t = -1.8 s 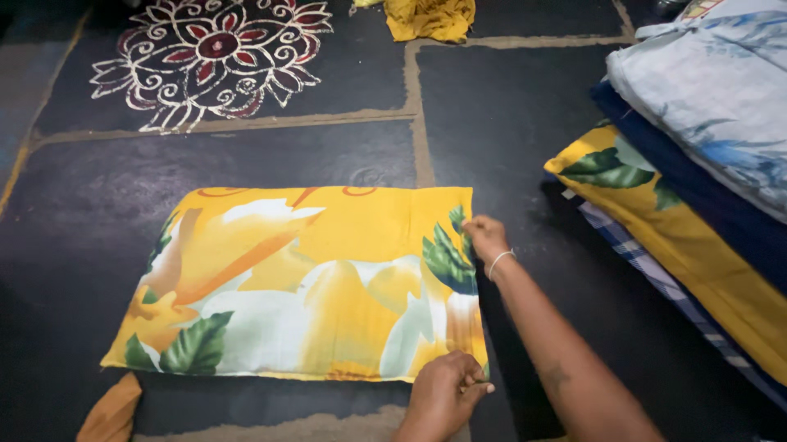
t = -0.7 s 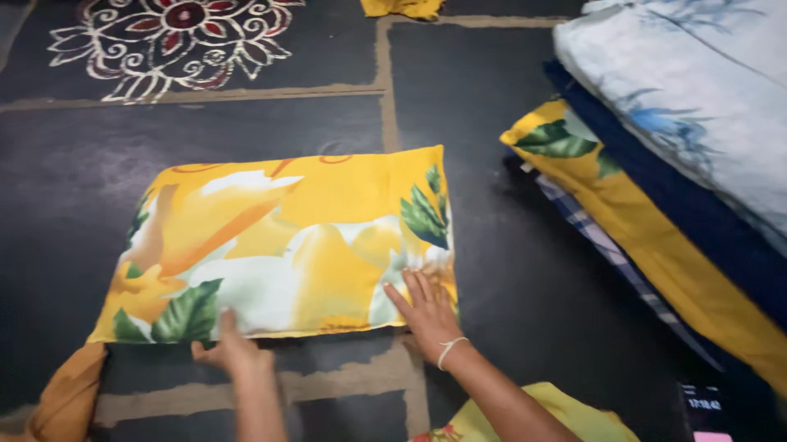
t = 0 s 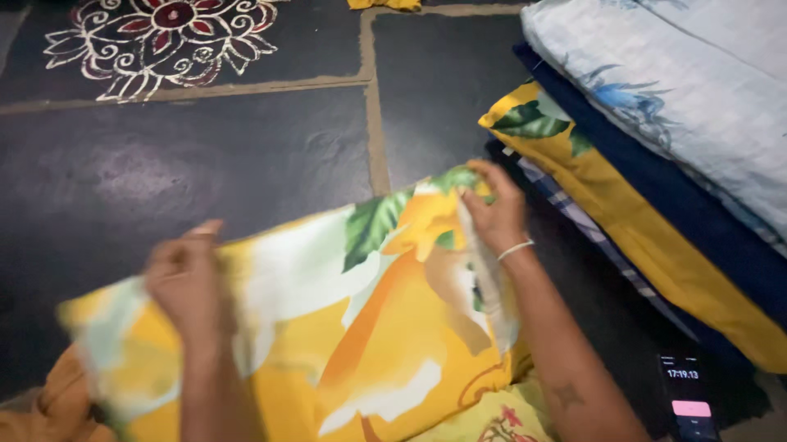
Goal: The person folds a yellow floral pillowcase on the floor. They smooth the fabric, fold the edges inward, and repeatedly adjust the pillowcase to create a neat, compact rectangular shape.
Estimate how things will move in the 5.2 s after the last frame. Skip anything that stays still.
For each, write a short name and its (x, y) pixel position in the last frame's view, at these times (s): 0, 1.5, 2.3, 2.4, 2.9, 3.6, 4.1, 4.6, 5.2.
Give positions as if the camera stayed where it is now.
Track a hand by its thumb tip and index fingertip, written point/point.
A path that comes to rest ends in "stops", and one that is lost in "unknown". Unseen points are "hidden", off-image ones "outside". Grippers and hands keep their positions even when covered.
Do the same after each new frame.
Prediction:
yellow floral pillowcase with pillow inside: (307, 325) (330, 327) (330, 312) (333, 317) (337, 312) (336, 312) (317, 286) (337, 253) (322, 250)
left hand: (206, 239)/(212, 250) (442, 211)/(443, 211) (414, 340)/(396, 292) (416, 337)/(397, 290) (417, 335)/(399, 287) (476, 368)/(469, 324) (430, 355)/(432, 349) (314, 347)/(300, 343) (271, 333)/(269, 344)
right hand: (471, 195)/(480, 168) (414, 262)/(412, 244) (464, 236)/(475, 221) (453, 252)/(468, 233) (447, 290)/(452, 283) (502, 244)/(500, 246) (474, 297)/(477, 294) (454, 280)/(451, 283) (481, 237)/(482, 240)

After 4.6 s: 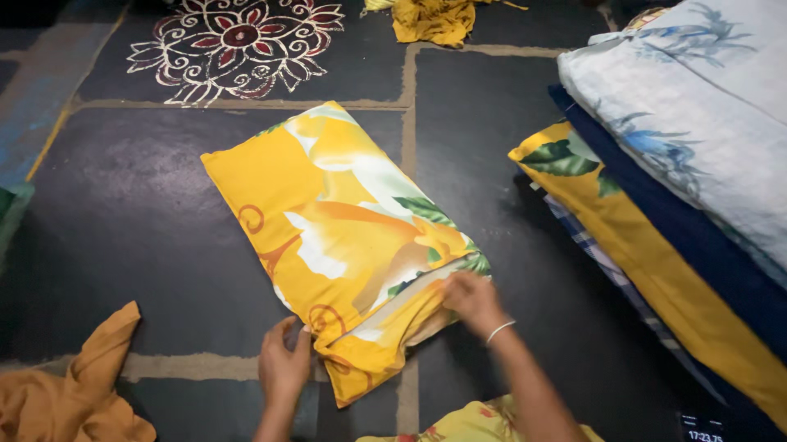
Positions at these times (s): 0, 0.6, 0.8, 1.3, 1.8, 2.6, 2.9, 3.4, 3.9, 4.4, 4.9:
yellow floral pillowcase with pillow inside: (344, 246) (332, 245) (329, 238) (335, 221) (335, 227) (344, 228) (345, 228) (347, 229) (346, 229) (367, 245) (373, 247)
left hand: (313, 329)/(301, 325) (276, 315)/(274, 327) (295, 310)/(283, 311) (367, 297)/(362, 277) (342, 284)/(339, 281) (458, 260)/(456, 256) (474, 291)/(465, 284) (467, 279)/(473, 267) (459, 270)/(462, 269) (453, 310)/(457, 316) (449, 277)/(462, 271)
right hand: (451, 283)/(449, 286) (482, 246)/(483, 250) (450, 267)/(458, 257) (470, 247)/(479, 241) (468, 260)/(469, 250) (480, 258)/(478, 255) (487, 261)/(487, 259) (488, 273)/(474, 261) (483, 256)/(479, 252) (479, 252)/(470, 246) (520, 249)/(513, 236)

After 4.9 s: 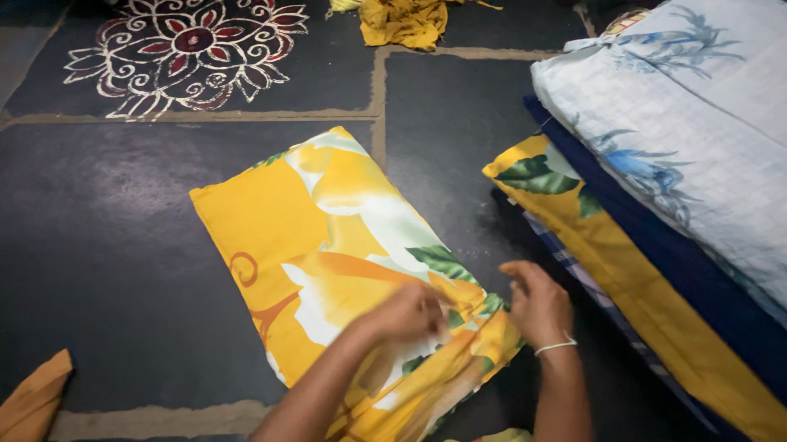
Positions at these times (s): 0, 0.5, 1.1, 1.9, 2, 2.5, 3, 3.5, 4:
yellow floral pillowcase with pillow inside: (347, 285) (310, 291) (287, 306) (285, 307) (283, 305) (280, 308) (287, 299) (304, 281) (303, 296)
left hand: (433, 316)/(447, 307) (405, 250)/(388, 228) (449, 243)/(429, 248) (447, 246)/(428, 255) (449, 240)/(430, 248) (406, 245)/(399, 248) (362, 358)/(356, 319) (392, 315)/(375, 282) (364, 372)/(342, 330)
right hand: (510, 285)/(503, 270) (506, 281)/(512, 269) (457, 276)/(461, 263) (464, 277)/(474, 254) (457, 277)/(466, 251) (469, 264)/(488, 243) (385, 297)/(416, 261) (393, 279)/(408, 237) (410, 403)/(404, 367)

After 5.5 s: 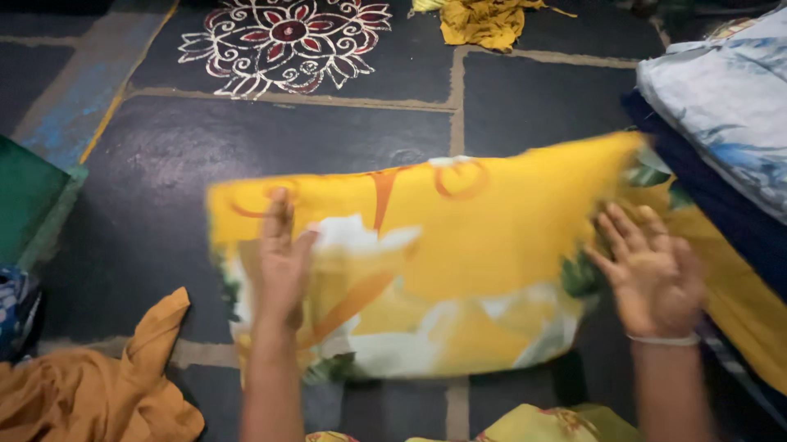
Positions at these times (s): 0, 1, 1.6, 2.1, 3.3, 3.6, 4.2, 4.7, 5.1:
yellow floral pillowcase with pillow inside: (418, 264) (402, 283) (407, 268) (411, 273) (416, 271) (419, 268) (419, 271) (421, 265) (425, 258)
left hand: (319, 234)/(285, 200) (340, 229)/(316, 210) (275, 205)/(248, 200) (392, 287)/(367, 255) (398, 286)/(372, 253) (425, 249)/(399, 227) (365, 242)/(341, 215) (329, 275)/(298, 254) (326, 270)/(296, 249)
right hand: (676, 245)/(640, 214) (456, 275)/(474, 239) (464, 274)/(489, 247) (474, 276)/(499, 253) (483, 279)/(512, 251) (489, 275)/(522, 251) (491, 277)/(526, 253) (461, 241)/(488, 221) (373, 239)/(381, 209)

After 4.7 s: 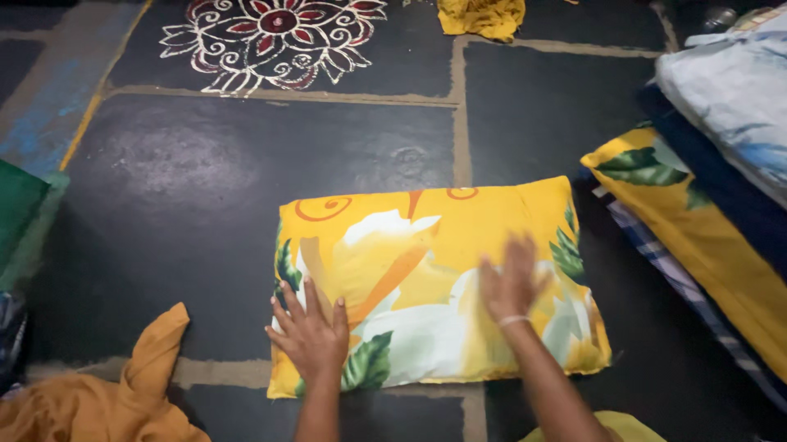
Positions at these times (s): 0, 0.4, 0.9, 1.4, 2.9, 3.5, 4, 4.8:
yellow floral pillowcase with pillow inside: (437, 286) (440, 279) (449, 313) (446, 334) (418, 297) (426, 293) (426, 291) (433, 281)
left hand: (340, 302)/(305, 280) (335, 296)/(302, 275) (333, 293)/(297, 271) (350, 263)/(317, 239) (421, 344)/(398, 296) (398, 332)/(371, 289) (447, 373)/(414, 311) (451, 363)/(421, 307)
right hand: (478, 258)/(505, 235) (383, 260)/(390, 226) (390, 333)/(390, 290) (467, 364)/(452, 361) (457, 347)/(448, 304) (487, 306)/(505, 264) (408, 340)/(393, 300) (378, 235)/(381, 212)

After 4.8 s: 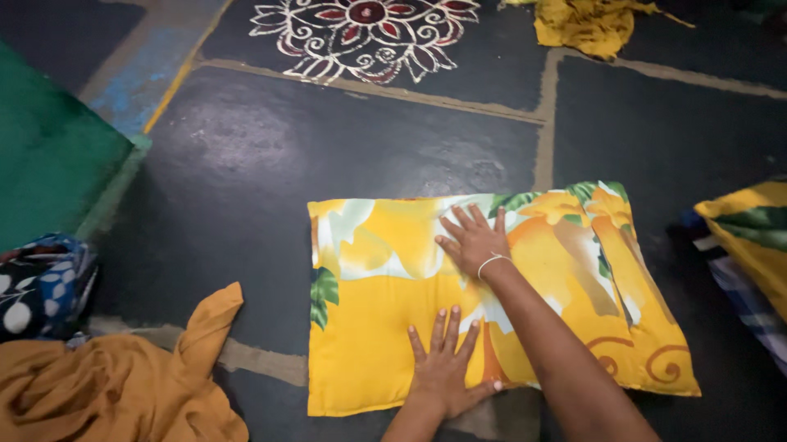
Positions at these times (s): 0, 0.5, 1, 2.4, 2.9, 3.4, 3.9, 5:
yellow floral pillowcase with pillow inside: (489, 297) (497, 295) (498, 296) (486, 281) (448, 292) (449, 287) (468, 292) (509, 304)
left hand: (498, 387)/(472, 321) (502, 389)/(484, 322) (502, 381)/(492, 322) (447, 329)/(443, 289) (486, 394)/(450, 322) (489, 395)/(447, 323) (495, 394)/(454, 320) (463, 322)/(448, 271)
right hand: (440, 240)/(444, 217) (398, 326)/(388, 286) (369, 285)/(372, 253) (492, 361)/(519, 323) (472, 379)/(473, 328) (524, 301)/(541, 262) (516, 243)/(536, 230) (478, 315)/(494, 269)

